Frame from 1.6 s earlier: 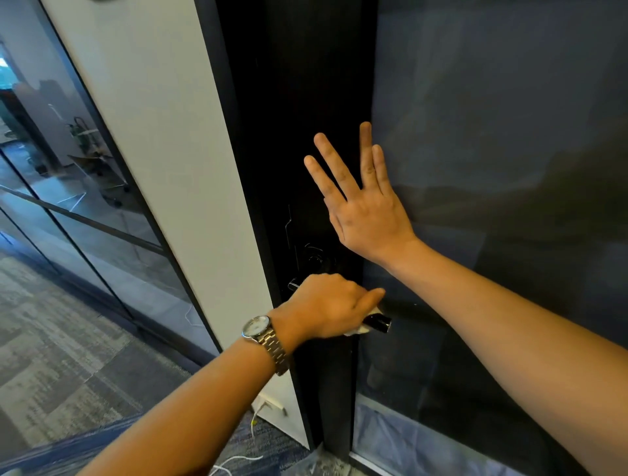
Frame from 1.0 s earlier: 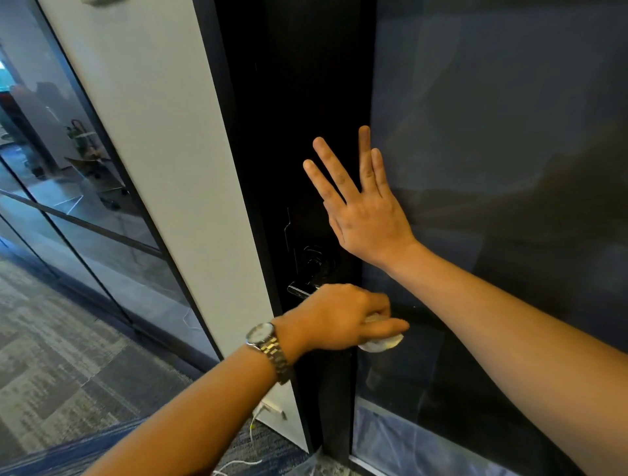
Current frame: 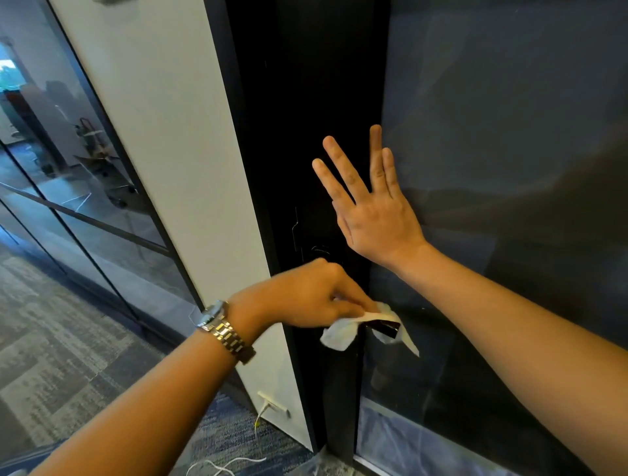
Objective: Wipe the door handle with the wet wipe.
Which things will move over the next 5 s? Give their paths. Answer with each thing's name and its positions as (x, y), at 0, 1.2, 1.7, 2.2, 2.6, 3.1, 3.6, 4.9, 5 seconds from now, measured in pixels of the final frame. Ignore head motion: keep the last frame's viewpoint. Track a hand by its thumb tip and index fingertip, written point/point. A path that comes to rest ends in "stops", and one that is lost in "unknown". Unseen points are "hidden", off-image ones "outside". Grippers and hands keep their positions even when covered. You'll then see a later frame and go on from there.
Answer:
white wet wipe: (365, 322) (333, 285) (330, 272) (337, 271) (329, 267) (317, 242) (309, 249) (306, 253) (303, 256)
left hand: (366, 309)/(382, 305) (336, 268)/(345, 256) (315, 242)/(315, 238) (330, 235)/(330, 235) (304, 245)/(307, 245) (313, 233)/(312, 259) (298, 245)/(307, 240) (303, 252)/(304, 238) (302, 253)/(305, 239)

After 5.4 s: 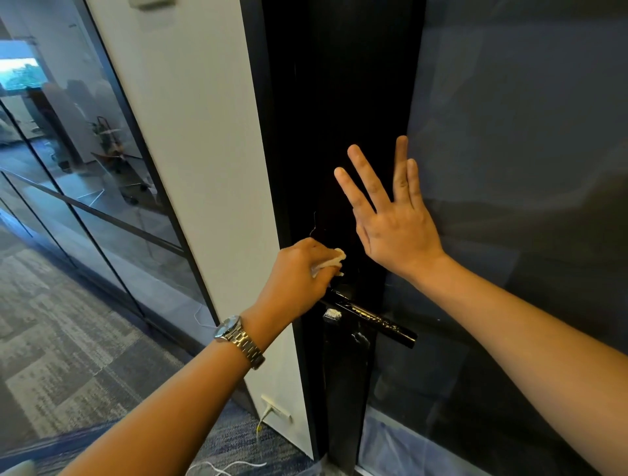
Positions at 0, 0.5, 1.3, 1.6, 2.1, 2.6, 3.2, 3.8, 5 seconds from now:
white wet wipe: (331, 261) (342, 270) (338, 298) (337, 271) (313, 262) (360, 269) (332, 265) (321, 271) (328, 262)
left hand: (340, 258)/(342, 249) (341, 263)/(341, 256) (322, 263)/(335, 277) (349, 273)/(346, 262) (351, 285)/(366, 267) (362, 280)/(363, 260) (348, 256)/(334, 241) (313, 264)/(323, 251) (322, 258)/(330, 241)

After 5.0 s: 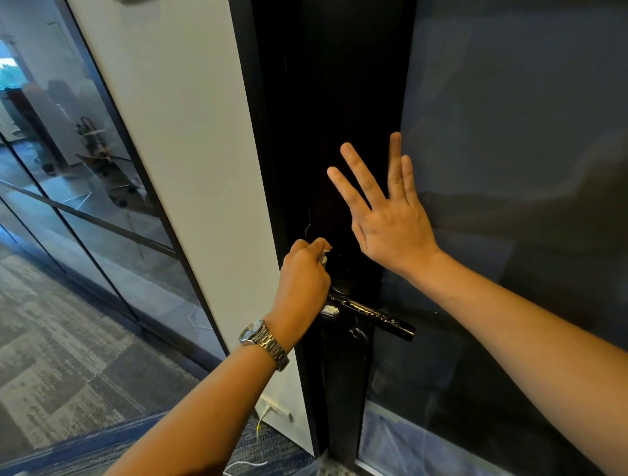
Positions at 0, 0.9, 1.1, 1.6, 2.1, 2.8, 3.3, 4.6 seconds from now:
white wet wipe: (323, 258) (318, 260) (317, 264) (341, 286) (346, 281) (344, 248) (333, 246) hidden
left hand: (317, 253)/(325, 237) (316, 259)/(318, 240) (312, 261)/(317, 246) (321, 275)/(332, 274) (325, 265)/(330, 267) (341, 255)/(347, 250) (337, 248)/(336, 242) (323, 253)/(326, 276)

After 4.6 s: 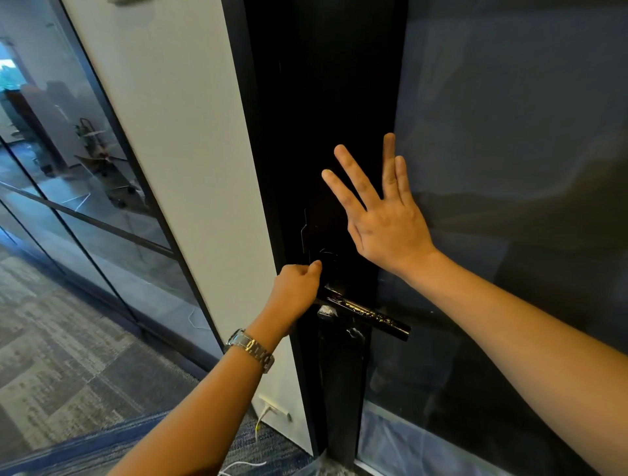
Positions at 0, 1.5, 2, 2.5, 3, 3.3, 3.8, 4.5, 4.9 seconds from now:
white wet wipe: hidden (337, 330) (309, 324) (304, 301) (313, 300) (315, 298) (318, 291) (322, 289) (334, 296)
left hand: (318, 255)/(322, 278) (340, 288)/(342, 304) (320, 303)/(321, 307) (308, 300)/(311, 296) (310, 294)/(311, 282) (313, 290)/(313, 268) (309, 298)/(313, 275) (318, 287)/(313, 280) (327, 300)/(325, 281)
right hand: (348, 205)/(331, 158) (362, 227)/(339, 205) (358, 281)/(370, 316) (365, 283)/(374, 332) (364, 286)/(377, 334) (368, 286)/(367, 311) (367, 286)/(369, 324) (368, 286)/(378, 330) (369, 285)/(377, 325)

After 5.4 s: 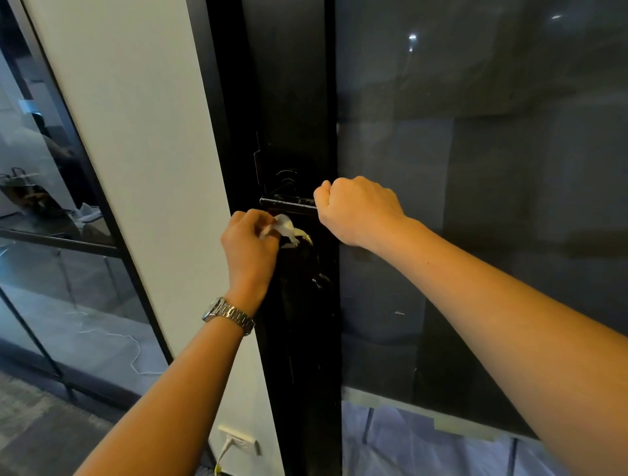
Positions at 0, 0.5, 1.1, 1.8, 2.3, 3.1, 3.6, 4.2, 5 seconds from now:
white wet wipe: (283, 228) (311, 238) (303, 236) (296, 235) (303, 237) (300, 235) (309, 241) (276, 230) (290, 229)
left hand: (271, 224)/(272, 214) (323, 242)/(320, 246) (312, 246)/(307, 226) (296, 230)/(289, 233) (294, 224)/(287, 219) (323, 231)/(287, 215) (328, 255)/(316, 226) (288, 219)/(291, 229) (290, 228)/(287, 235)

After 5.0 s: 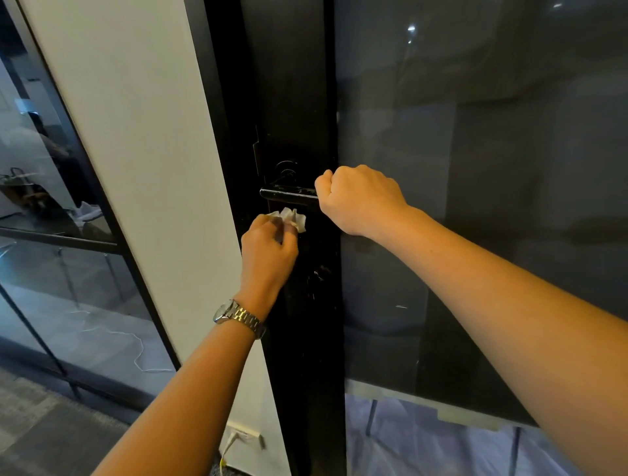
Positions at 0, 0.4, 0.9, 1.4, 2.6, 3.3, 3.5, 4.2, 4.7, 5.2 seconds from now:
white wet wipe: (290, 220) (306, 231) (300, 228) (279, 230) (306, 226) (296, 217) (290, 221) (294, 223) (286, 223) (283, 262)
left hand: (291, 219)/(288, 226) (313, 237)/(304, 232) (298, 238)/(293, 238) (264, 218)/(284, 242) (317, 235)/(313, 221) (315, 237)/(315, 230) (321, 248)/(321, 237) (312, 246)/(312, 233) (319, 237)/(310, 218) (268, 244)/(276, 235)

